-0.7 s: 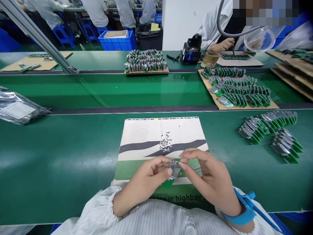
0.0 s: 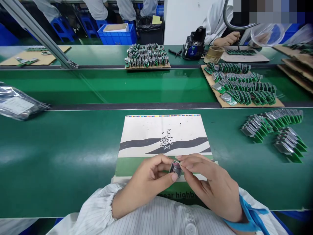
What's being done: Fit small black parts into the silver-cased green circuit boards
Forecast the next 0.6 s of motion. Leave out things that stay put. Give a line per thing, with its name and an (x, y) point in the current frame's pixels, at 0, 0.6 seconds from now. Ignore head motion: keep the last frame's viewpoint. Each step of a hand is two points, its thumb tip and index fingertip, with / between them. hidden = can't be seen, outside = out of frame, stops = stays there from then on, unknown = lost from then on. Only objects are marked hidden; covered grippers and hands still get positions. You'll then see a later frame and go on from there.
right hand: (186, 169)/(184, 173) (187, 168)/(195, 161)

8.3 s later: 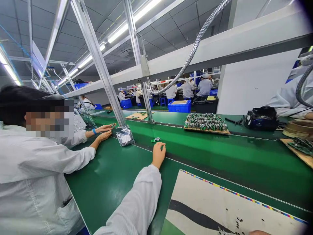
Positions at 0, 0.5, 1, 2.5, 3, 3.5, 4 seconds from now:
silver-cased green circuit board: (156, 140) (166, 151) (183, 169) outside stops
left hand: (167, 145)/(166, 143) (164, 137)/(162, 135) (186, 164)/(181, 162) outside outside outside outside

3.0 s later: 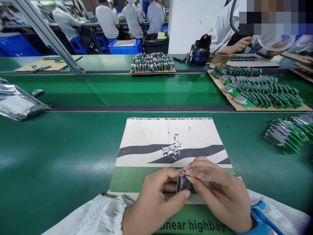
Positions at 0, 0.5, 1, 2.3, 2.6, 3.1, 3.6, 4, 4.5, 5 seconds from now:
silver-cased green circuit board: (183, 182) (183, 183) (183, 182) (183, 181) (182, 182) (180, 181) (185, 180) (288, 130) outside hidden
silver-cased green circuit board: (37, 93) (37, 93) (37, 93) (37, 93) (37, 93) (37, 93) (37, 93) (37, 93) (37, 93) (83, 88)
left hand: (189, 193)/(190, 181) (189, 193)/(189, 182) (188, 193)/(190, 181) (186, 190)/(189, 178) (184, 190)/(188, 178) (181, 183)/(186, 176) (178, 179)/(181, 168) (165, 158)/(163, 145) (104, 107)/(105, 104) (111, 94)/(107, 90)
right hand: (195, 177)/(196, 179) (194, 178)/(198, 178) (198, 178)/(193, 182) (194, 180)/(199, 172) (193, 177)/(197, 173) (189, 176)/(193, 175) (185, 181)/(184, 173) (268, 137)/(256, 129) (311, 161)/(311, 159) (192, 145)/(191, 143)

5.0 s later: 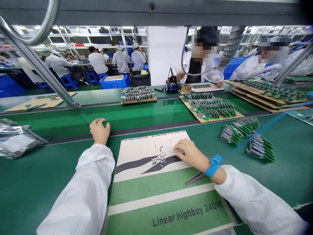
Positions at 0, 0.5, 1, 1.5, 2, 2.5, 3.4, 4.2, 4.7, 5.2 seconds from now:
silver-cased green circuit board: (99, 122) (105, 120) (106, 122) (157, 165) (163, 175) (164, 177) (165, 179) stops
left hand: (108, 123)/(105, 121) (110, 123)/(104, 120) (111, 120)/(108, 118) (160, 167)/(157, 157) (167, 177)/(163, 176) (173, 185)/(169, 181) (175, 189)/(169, 183) stops
right hand: (176, 154)/(174, 152) (166, 159)/(165, 158) (166, 159)/(165, 161) (170, 164)/(169, 162) (172, 171)/(172, 172) (173, 175)/(168, 177) (175, 175)/(174, 175) (175, 176)/(173, 181) (176, 176)/(174, 180) (176, 176)/(172, 179)

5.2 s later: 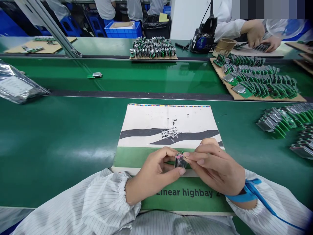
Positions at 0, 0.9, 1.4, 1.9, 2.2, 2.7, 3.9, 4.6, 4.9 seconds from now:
silver-cased green circuit board: (180, 162) (181, 163) (181, 162) (181, 163) (181, 164) (180, 162) (274, 141) hidden hidden
silver-cased green circuit board: (96, 76) (96, 76) (96, 76) (96, 76) (96, 76) (96, 76) hidden (143, 99) (160, 143)
left hand: (186, 169)/(179, 163) (187, 171)/(180, 165) (186, 171)/(182, 165) (185, 172)/(183, 165) (185, 173)/(185, 167) (181, 169)/(183, 162) unknown
right hand: (193, 157)/(192, 164) (190, 158)/(198, 160) (188, 161)/(196, 153) (189, 162)/(195, 150) (187, 162)/(192, 151) (187, 166)/(187, 150) (275, 144)/(271, 141) (194, 131)/(194, 130) (182, 131)/(181, 135)

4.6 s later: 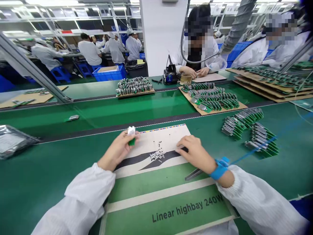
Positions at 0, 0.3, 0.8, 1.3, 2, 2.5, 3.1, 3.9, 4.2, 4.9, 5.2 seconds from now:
silver-cased green circuit board: (131, 135) (144, 168) (154, 174) (151, 173) (151, 173) (151, 173) (152, 172) (158, 173) (177, 148) (226, 128) hidden
silver-cased green circuit board: (73, 118) (73, 118) (73, 118) (73, 118) (73, 118) (73, 118) (73, 118) (73, 118) (73, 118) (135, 111) (127, 109)
left hand: (135, 135)/(134, 131) (151, 162)/(149, 160) (157, 169)/(163, 165) (164, 181)/(168, 169) (166, 184)/(169, 179) (167, 186)/(169, 182) (168, 187)/(172, 179) (169, 189)/(165, 173) (155, 143)/(154, 135) (134, 113)/(134, 109) (129, 114)/(129, 108)
right hand: (178, 149)/(179, 149) (170, 151)/(169, 155) (171, 159)/(170, 163) (172, 171)/(171, 170) (172, 174)/(170, 177) (172, 175)/(170, 179) (173, 175)/(174, 169) (169, 178)/(169, 174) (186, 147)/(184, 146) (220, 131)/(221, 131) (206, 132)/(207, 130)

